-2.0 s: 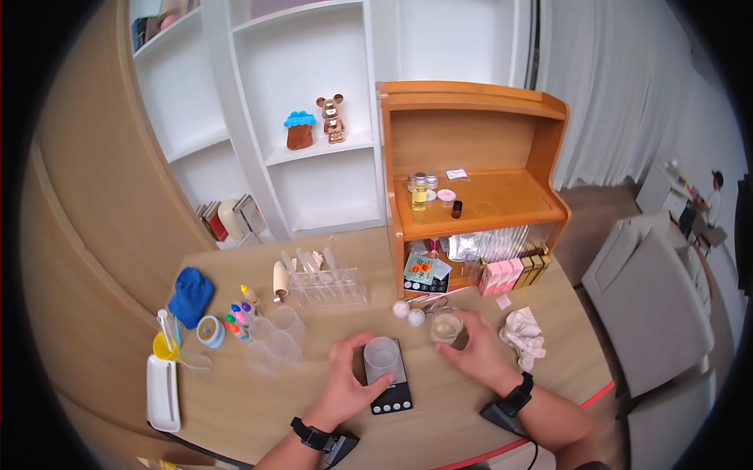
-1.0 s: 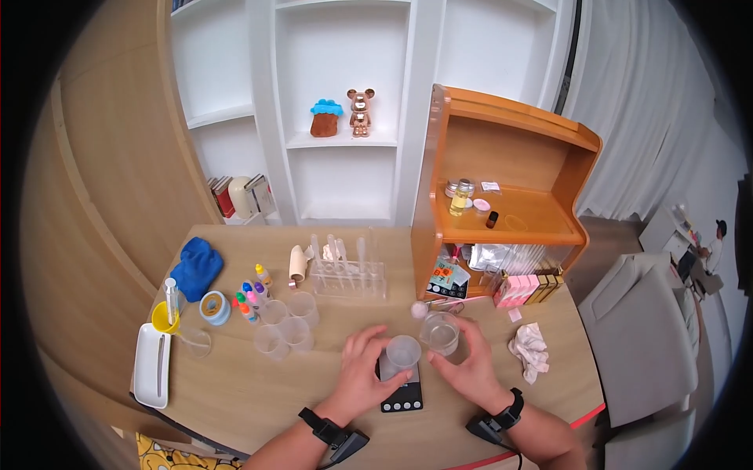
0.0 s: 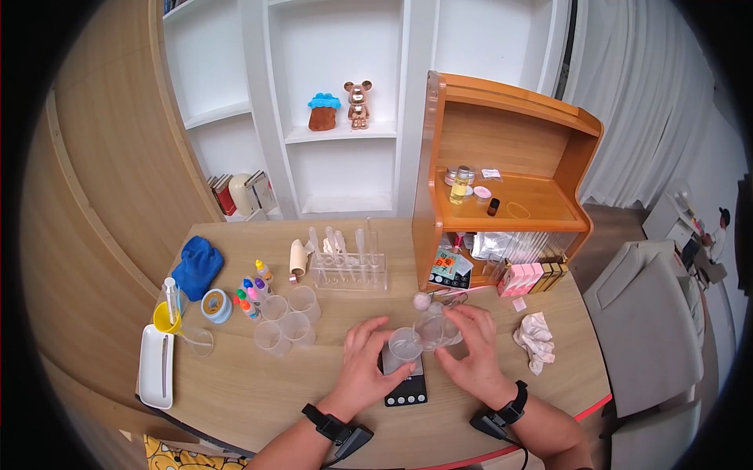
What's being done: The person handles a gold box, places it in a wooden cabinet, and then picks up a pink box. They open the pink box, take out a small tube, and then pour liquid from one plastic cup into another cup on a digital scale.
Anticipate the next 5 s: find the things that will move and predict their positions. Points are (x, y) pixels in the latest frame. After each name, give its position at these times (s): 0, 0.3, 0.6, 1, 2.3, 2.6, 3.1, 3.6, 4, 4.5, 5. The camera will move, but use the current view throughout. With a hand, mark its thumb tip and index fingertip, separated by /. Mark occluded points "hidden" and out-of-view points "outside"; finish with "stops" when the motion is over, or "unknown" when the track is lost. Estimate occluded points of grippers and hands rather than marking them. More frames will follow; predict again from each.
clear pouring beaker: (438, 330) (439, 330) (438, 331) (439, 332) (471, 315) (470, 315) (458, 331) (446, 342) stops
translucent plastic cup: (402, 348) (403, 347) (403, 347) hidden (402, 349) (394, 333) (399, 314) (424, 327) (426, 324) (392, 310) (397, 302)
right hand: (439, 350)/(445, 311) (439, 349)/(446, 311) (441, 349)/(445, 310) (441, 348)/(447, 310) (464, 333)/(477, 303) (463, 332)/(477, 302) (449, 345)/(460, 314) (440, 358)/(447, 324) stops

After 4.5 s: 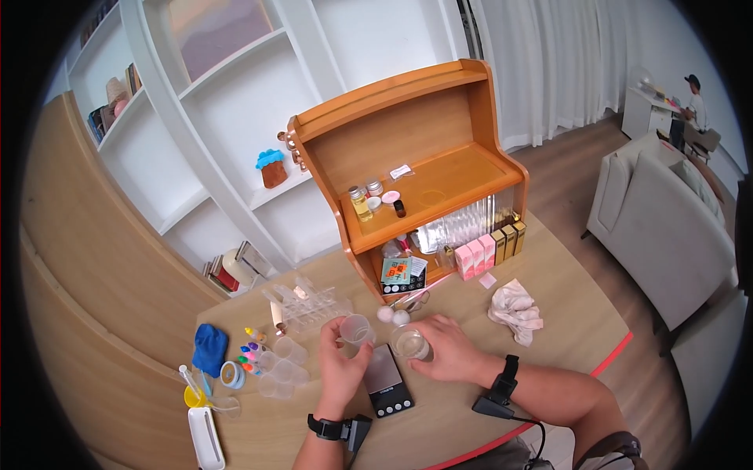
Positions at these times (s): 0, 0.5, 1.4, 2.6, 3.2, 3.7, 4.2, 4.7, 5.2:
clear pouring beaker: (409, 344) (415, 344) (414, 342) (398, 344) (395, 345) (401, 337) (420, 323) stops
translucent plastic cup: (291, 374) (291, 374) (292, 376) (374, 365) (374, 365) (370, 363) (335, 339) (339, 330) (339, 330)
left hand: (369, 345)/(348, 320) (365, 344)/(334, 318) (298, 384)/(288, 378) (388, 378)/(357, 351) (389, 377)/(359, 352) (382, 374)/(353, 351) (347, 348)/(317, 329) (325, 352)/(288, 330) (301, 358)/(272, 345)
right hand: (411, 362)/(407, 329) (411, 362)/(408, 328) (411, 361)/(410, 327) (405, 360)/(396, 327) (405, 360)/(389, 326) (403, 357)/(398, 321) (414, 342)/(418, 309) stops

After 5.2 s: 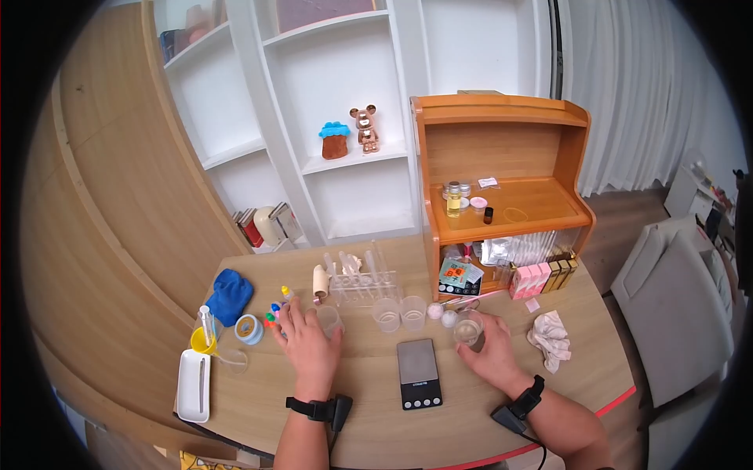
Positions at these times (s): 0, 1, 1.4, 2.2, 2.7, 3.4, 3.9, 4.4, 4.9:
clear pouring beaker: (468, 329) (453, 341) (453, 341) (461, 333) (464, 332) (465, 333) (463, 334) (462, 334) (452, 339)
translucent plastic cup: (327, 320) (419, 358) (420, 357) (352, 330) (358, 320) stops
translucent plastic cup: (298, 354) (298, 354) (298, 354) (298, 354) (298, 354) (296, 350) (365, 356) (414, 360) (414, 359)
left hand: (337, 332)/(311, 312) (428, 375)/(414, 341) (429, 375)/(415, 341) (366, 341)/(340, 316) (368, 335)/(339, 308) (311, 359)/(279, 335) (367, 371)/(355, 336) (420, 376)/(405, 332) (423, 375)/(408, 345)

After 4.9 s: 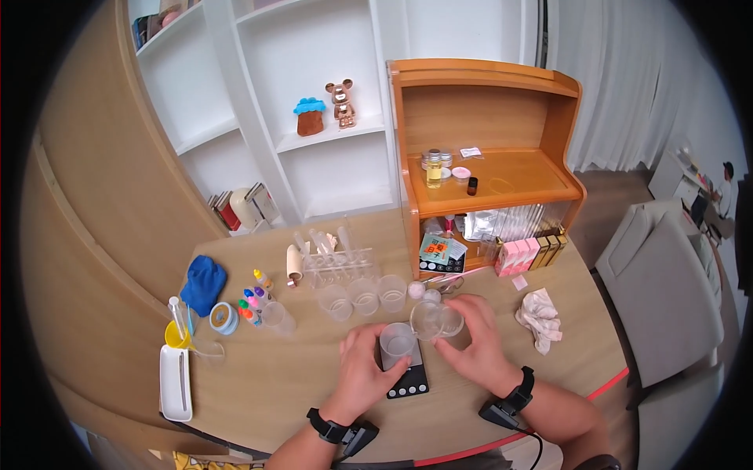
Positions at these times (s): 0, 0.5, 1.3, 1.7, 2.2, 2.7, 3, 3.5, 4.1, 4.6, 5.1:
clear pouring beaker: (437, 321) (436, 324) (436, 324) (436, 324) (434, 319) (437, 314) (452, 312) stops
translucent plastic cup: (397, 343) (397, 343) (397, 343) (397, 343) (397, 343) (396, 343) (335, 322) (303, 310) (310, 306) stops
left hand: (407, 360)/(389, 329) (406, 360)/(389, 329) (407, 361)/(389, 329) (406, 360)/(390, 329) (407, 361)/(389, 328) (407, 360)/(384, 322) (345, 339)/(323, 302) (312, 322)/(292, 294) (316, 320)/(297, 291) (292, 324)/(259, 295) (281, 330)/(254, 310)

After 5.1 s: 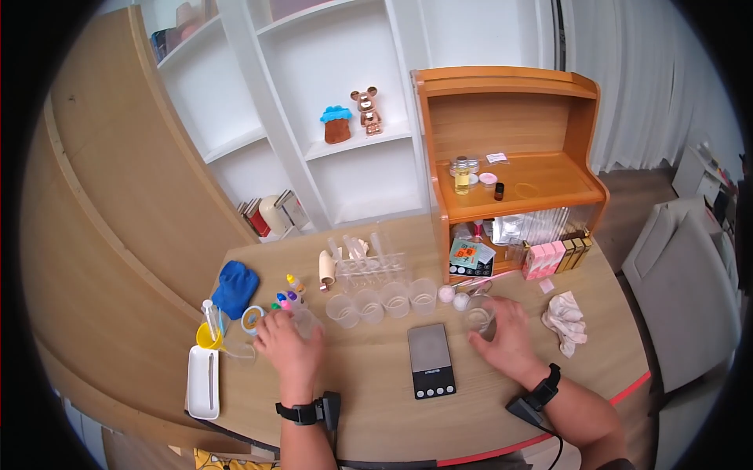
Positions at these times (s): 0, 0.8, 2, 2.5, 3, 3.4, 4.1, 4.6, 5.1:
clear pouring beaker: (479, 315) (475, 316) (464, 324) (461, 325) (462, 325) (461, 326) (458, 324) (475, 313) (474, 315)
translucent plastic cup: (306, 323) (427, 345) stops
left hand: (313, 333)/(287, 313) (436, 362)/(418, 322) (436, 364)/(422, 333) (437, 363)/(422, 333) (437, 363)/(422, 333) (437, 363)/(422, 333) (437, 364)/(422, 333) (418, 391)/(409, 321) (420, 392)/(408, 323)
right hand: (473, 336)/(486, 303) (469, 338)/(483, 306) (472, 341)/(470, 304) (472, 341)/(467, 305) (472, 341)/(467, 306) (473, 341)/(468, 307) (468, 341)/(470, 305) (470, 334)/(484, 302) (469, 335)/(481, 303)

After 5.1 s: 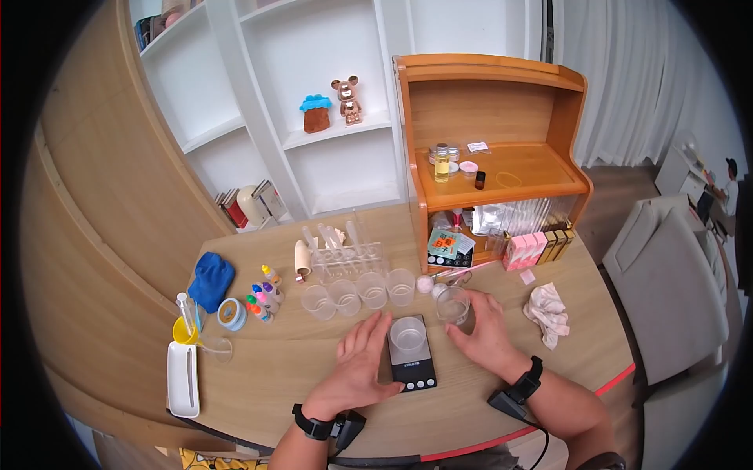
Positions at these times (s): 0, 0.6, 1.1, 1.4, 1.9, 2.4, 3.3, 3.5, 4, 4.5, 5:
clear pouring beaker: (454, 307) (444, 311) (444, 317) (444, 317) (443, 317) (450, 313) stops
translucent plastic cup: (408, 336) (408, 338) (408, 338) (408, 338) (408, 337) (408, 338) (275, 306) (288, 309) (292, 304) stops
left hand: (401, 385)/(386, 315) (415, 358)/(400, 321) (415, 358)/(400, 322) (415, 357)/(401, 322) (415, 358)/(401, 322) (417, 357)/(401, 322) (288, 314)/(256, 293) (299, 318)/(272, 298) (307, 318)/(274, 295) (303, 319)/(285, 302) (300, 312)/(283, 297)

